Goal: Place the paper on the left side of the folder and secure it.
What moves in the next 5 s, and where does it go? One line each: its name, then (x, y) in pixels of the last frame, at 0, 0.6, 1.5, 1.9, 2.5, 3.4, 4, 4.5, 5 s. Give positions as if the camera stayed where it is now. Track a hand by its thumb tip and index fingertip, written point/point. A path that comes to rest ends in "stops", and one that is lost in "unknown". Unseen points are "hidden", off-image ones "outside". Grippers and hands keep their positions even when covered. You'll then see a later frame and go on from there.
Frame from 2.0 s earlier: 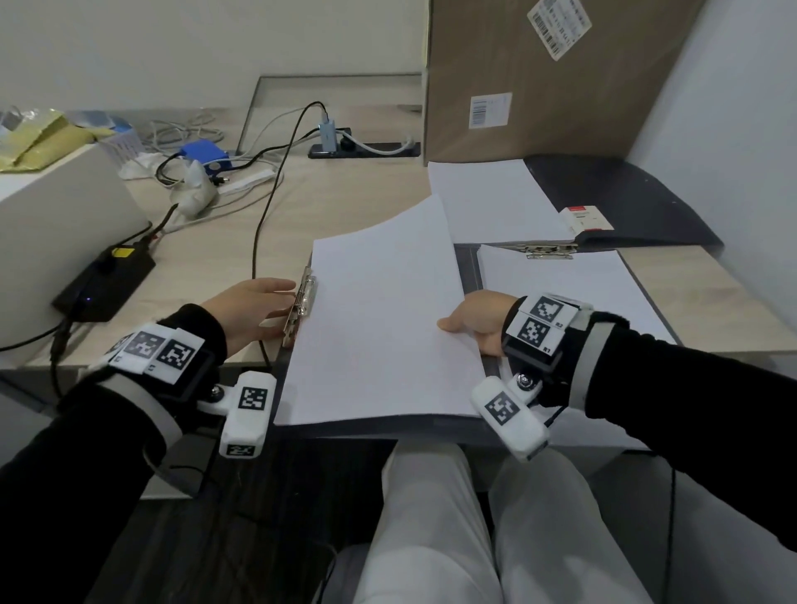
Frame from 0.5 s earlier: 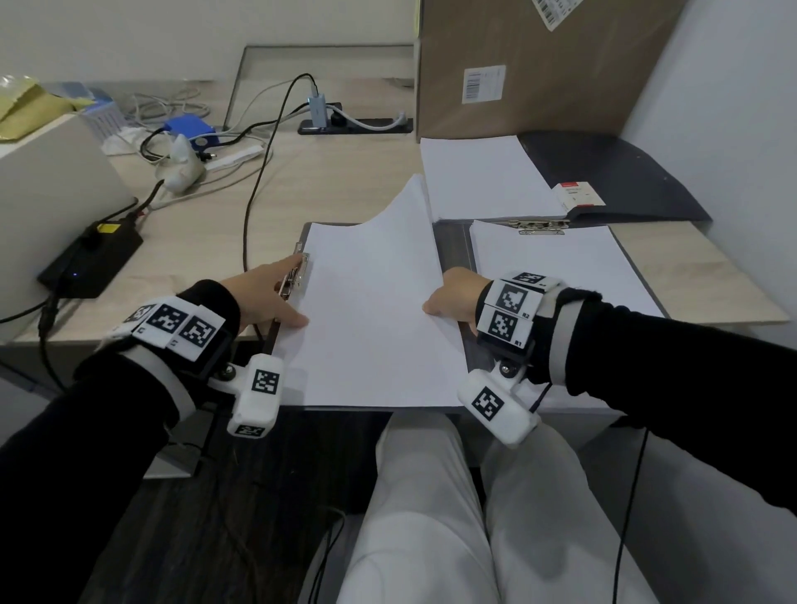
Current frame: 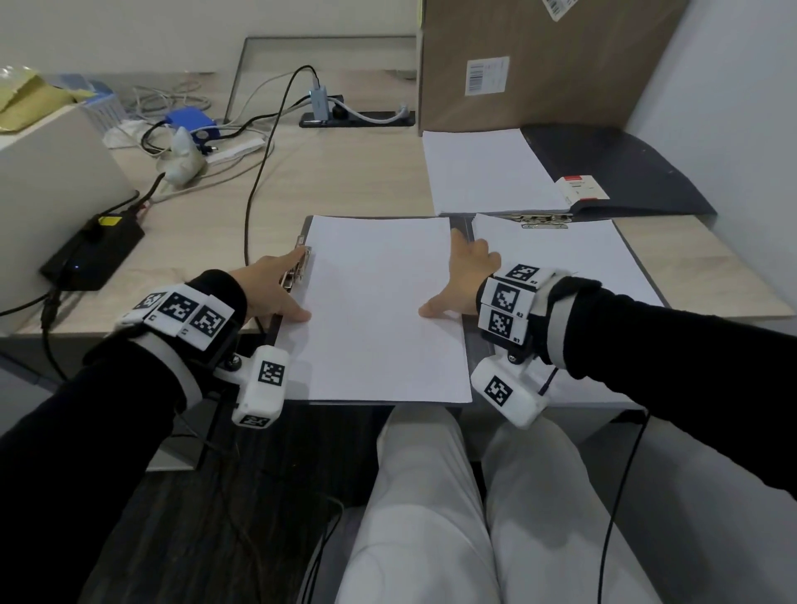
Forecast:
gray plastic folder with clips: (468, 311) (468, 311) (468, 311) (468, 311) (468, 311) (489, 313) (521, 277) (618, 242) (595, 305)
sheaf of white paper: (377, 305) (373, 306) (374, 306) (373, 305) (375, 302) (386, 273) hidden hidden hidden
left hand: (309, 319)/(300, 245) (300, 250)/(310, 248) (295, 306)/(295, 262) (281, 309)/(289, 265) (296, 291)/(277, 304) (301, 251)/(305, 219) (623, 73)/(575, 103) outside/(729, 225) (605, 290)/(583, 282)
right hand: (419, 311)/(453, 249) (421, 307)/(437, 278) (420, 309)/(440, 281) (420, 308)/(440, 280) (465, 286)/(467, 250) (529, 327)/(534, 277) (684, 357)/(695, 360) (735, 320)/(707, 299) (697, 356)/(685, 350)

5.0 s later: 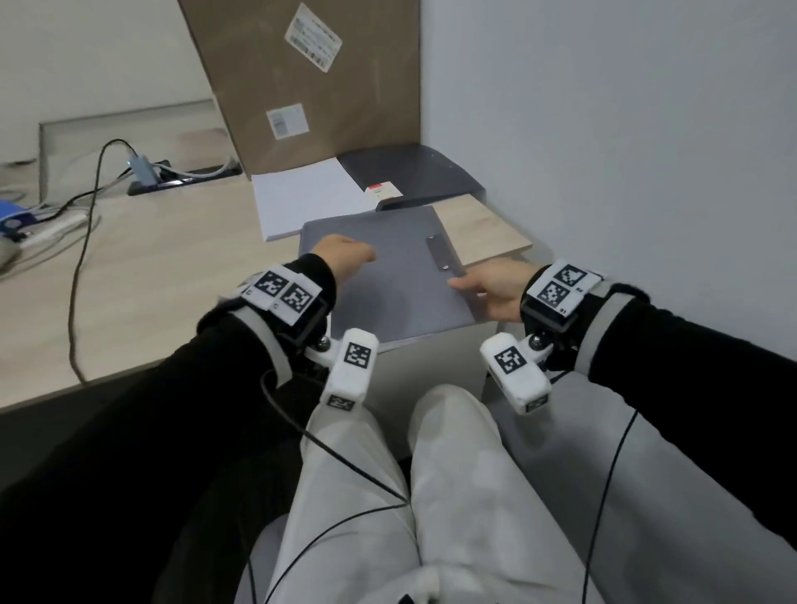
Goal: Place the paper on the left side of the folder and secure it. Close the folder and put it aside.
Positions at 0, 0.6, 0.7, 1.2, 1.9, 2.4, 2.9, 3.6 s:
gray plastic folder with clips: (386, 274) (375, 252) (351, 233) (206, 217) (157, 216) (159, 219) (155, 216) (160, 204)
left hand: (371, 257)/(366, 258) (298, 280)/(303, 271) (281, 271)/(280, 248) (150, 264)/(165, 258) (108, 253)/(109, 251) (114, 259)/(106, 249) (114, 262)/(118, 253) (143, 219)/(152, 208)
right hand: (450, 287)/(441, 285) (454, 276)/(440, 255) (435, 256)/(421, 233) (281, 216)/(274, 208) (214, 213)/(228, 215) (208, 215)/(230, 210) (199, 239)/(216, 240) (245, 208)/(235, 212)

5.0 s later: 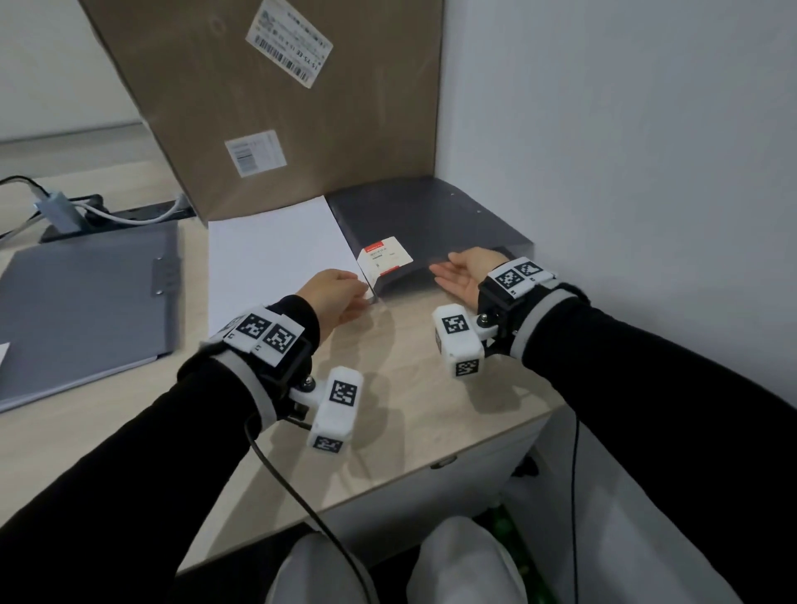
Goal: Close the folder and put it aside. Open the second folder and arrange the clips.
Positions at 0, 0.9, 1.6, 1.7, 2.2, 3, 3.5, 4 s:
translucent gray folder with clips: (423, 230) (386, 216) (444, 469) (454, 491) (456, 512) (257, 540) (297, 504) (284, 534)
left hand: (365, 289)/(370, 288) (293, 298)/(294, 263) outside outside outside/(356, 513) outside outside (170, 490)/(192, 445)
right hand: (449, 261)/(444, 256) (514, 279)/(532, 323) (570, 495)/(540, 456) (570, 501)/(550, 477) (656, 468)/(530, 422) outside/(148, 508) (262, 552)/(285, 437) (251, 537)/(257, 455)

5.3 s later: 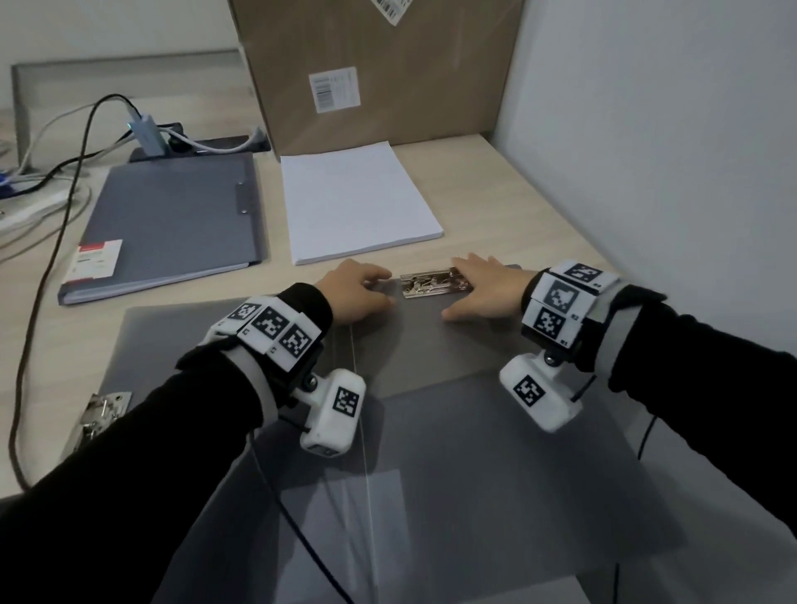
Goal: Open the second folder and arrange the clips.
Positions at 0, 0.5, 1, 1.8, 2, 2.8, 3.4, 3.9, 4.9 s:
translucent gray folder with clips: (367, 405) (371, 409) (368, 412) (369, 416) (366, 415) (369, 414) (373, 415) (421, 391) (483, 355)
left hand: (402, 301)/(390, 277) (412, 272)/(404, 276) (411, 278)/(401, 279) (407, 290)/(408, 289) (420, 258)/(421, 258) (392, 336)/(391, 299) (394, 344)/(396, 298) (435, 308)/(435, 280) (288, 418)/(290, 332)
right hand: (439, 314)/(453, 264) (461, 331)/(480, 259) (461, 331)/(479, 259) (462, 329)/(479, 260) (463, 331)/(479, 258) (435, 318)/(422, 252) (470, 307)/(488, 255) (451, 365)/(461, 301) (380, 385)/(389, 306)

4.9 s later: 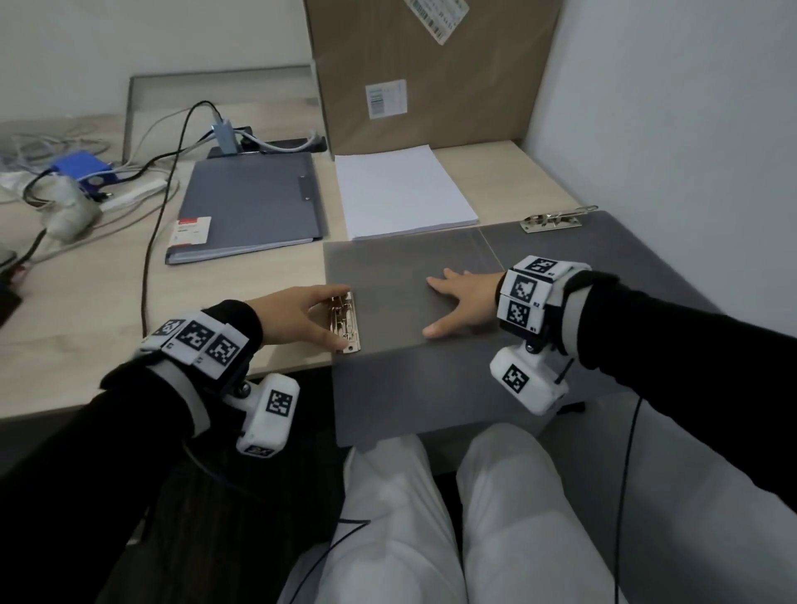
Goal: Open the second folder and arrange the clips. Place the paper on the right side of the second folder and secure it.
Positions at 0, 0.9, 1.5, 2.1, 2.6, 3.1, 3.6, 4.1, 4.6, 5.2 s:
translucent gray folder with clips: (511, 318) (513, 319) (516, 324) (515, 329) (515, 329) (515, 329) (515, 329) (515, 329) (515, 329) (513, 350)
sheaf of white paper: (401, 191) (401, 191) (401, 191) (397, 190) (399, 191) (400, 187) (395, 151) (458, 152) (455, 162) (568, 228)
left hand: (351, 351)/(349, 290) (354, 285)/(348, 296) (335, 276)/(327, 284) (354, 196)/(350, 216) (363, 193)/(348, 204) (360, 192)/(365, 199) (349, 188)/(359, 178) (403, 183)/(411, 175) (421, 195)/(411, 188) (464, 307)/(459, 283)
right hand: (424, 332)/(430, 274) (424, 344)/(430, 278) (426, 349)/(426, 283) (436, 232)/(449, 221) (433, 240)/(451, 237) (432, 237)/(442, 230) (462, 162)/(479, 155) (518, 171)/(506, 152) (504, 214)/(498, 201) (624, 258)/(623, 246)

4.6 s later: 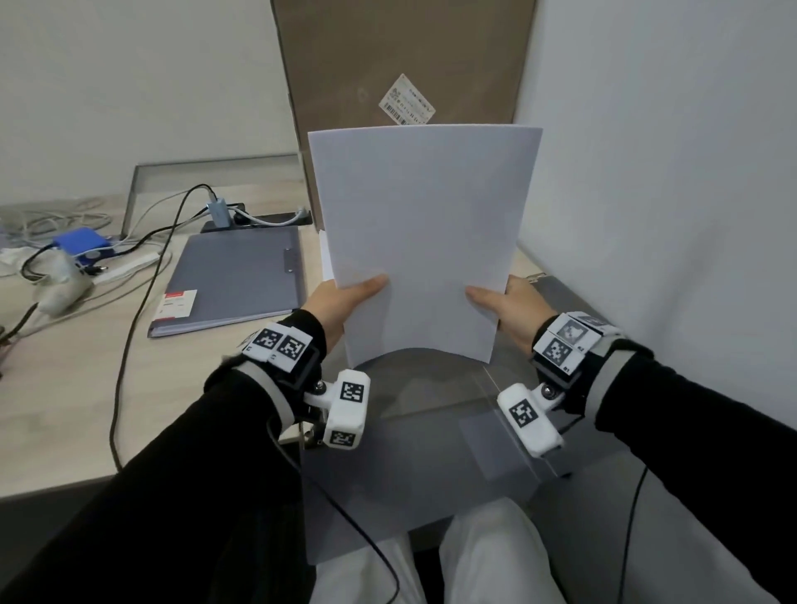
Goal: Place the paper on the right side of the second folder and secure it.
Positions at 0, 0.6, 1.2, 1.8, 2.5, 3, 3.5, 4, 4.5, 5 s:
translucent gray folder with clips: (492, 399) (485, 420) (432, 435) stops
sheaf of white paper: (423, 243) (536, 300) (465, 316) (421, 263) (523, 380) (524, 418) (525, 410) (516, 400) (503, 389) (518, 394)
left hand: (387, 278)/(381, 268) (434, 378)/(431, 353) (385, 312)/(395, 320) (375, 309)/(375, 299) (433, 348)/(445, 348) (431, 377)/(431, 377) (435, 375)/(436, 373) (431, 367)/(432, 370) (421, 362)/(423, 366) (482, 363)/(470, 345)
right hand: (465, 292)/(462, 279) (581, 330)/(582, 318) (519, 344)/(512, 326) (466, 320)/(461, 308) (593, 382)/(598, 384) (589, 412)/(598, 410) (591, 376)/(598, 378) (586, 367)/(587, 369) (571, 358)/(575, 362) (600, 371)/(604, 369)

